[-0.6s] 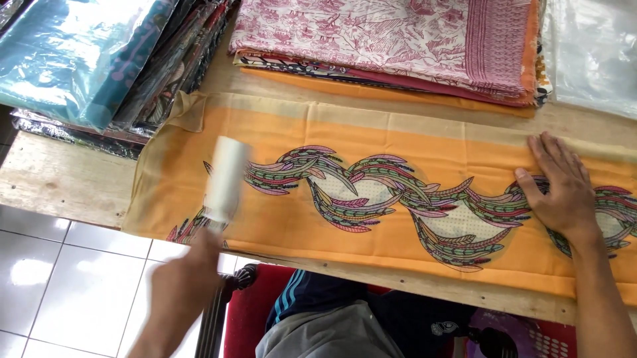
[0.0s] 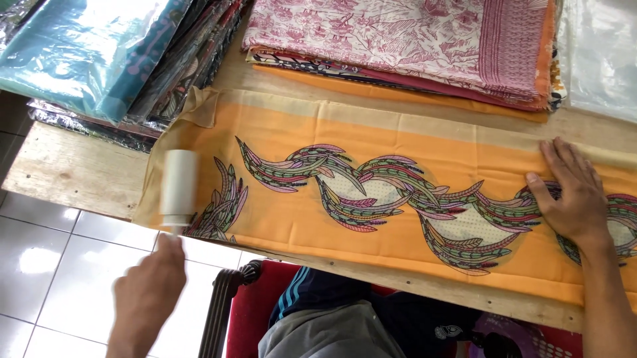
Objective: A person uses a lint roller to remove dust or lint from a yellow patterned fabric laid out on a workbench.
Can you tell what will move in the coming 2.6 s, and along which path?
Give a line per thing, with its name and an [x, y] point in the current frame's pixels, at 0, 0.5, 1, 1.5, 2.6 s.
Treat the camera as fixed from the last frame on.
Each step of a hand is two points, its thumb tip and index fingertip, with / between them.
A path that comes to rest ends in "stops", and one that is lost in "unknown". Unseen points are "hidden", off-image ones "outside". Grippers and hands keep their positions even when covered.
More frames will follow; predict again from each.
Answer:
white lint roller: [178, 191] [241, 200] [279, 213] [163, 210] [164, 195]
left hand: [177, 244]/[170, 260] [232, 254]/[243, 298] [268, 269]/[262, 278] [176, 266]/[179, 280] [169, 240]/[165, 265]

